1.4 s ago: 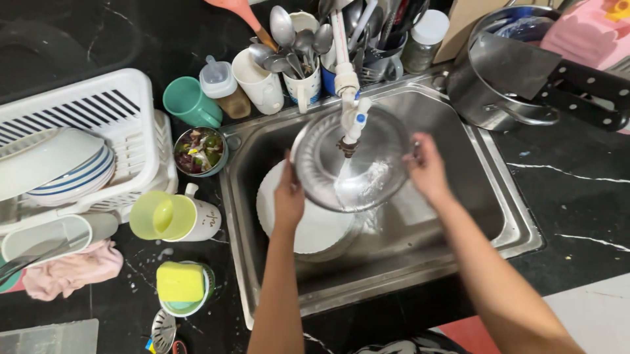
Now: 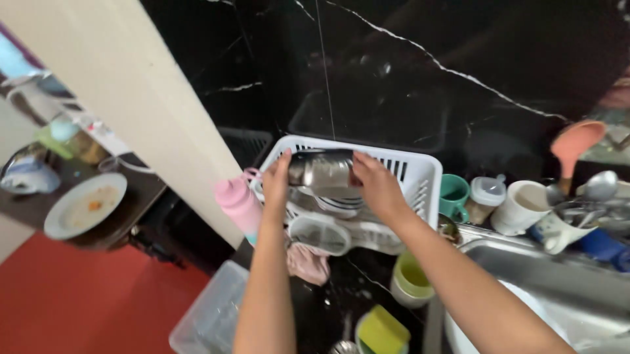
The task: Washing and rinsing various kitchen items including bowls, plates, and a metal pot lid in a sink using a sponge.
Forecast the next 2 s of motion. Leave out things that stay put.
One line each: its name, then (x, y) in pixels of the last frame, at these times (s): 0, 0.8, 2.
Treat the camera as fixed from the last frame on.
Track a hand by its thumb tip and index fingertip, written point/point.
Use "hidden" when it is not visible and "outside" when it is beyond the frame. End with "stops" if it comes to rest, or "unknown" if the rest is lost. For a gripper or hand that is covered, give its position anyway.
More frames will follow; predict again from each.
stainless steel bowl: (323, 170) (335, 174) (335, 174)
left hand: (286, 152)/(292, 161) (448, 199)/(449, 190) (455, 285)/(455, 280)
right hand: (361, 180)/(354, 172) (472, 230)/(474, 225) (469, 271)/(466, 267)

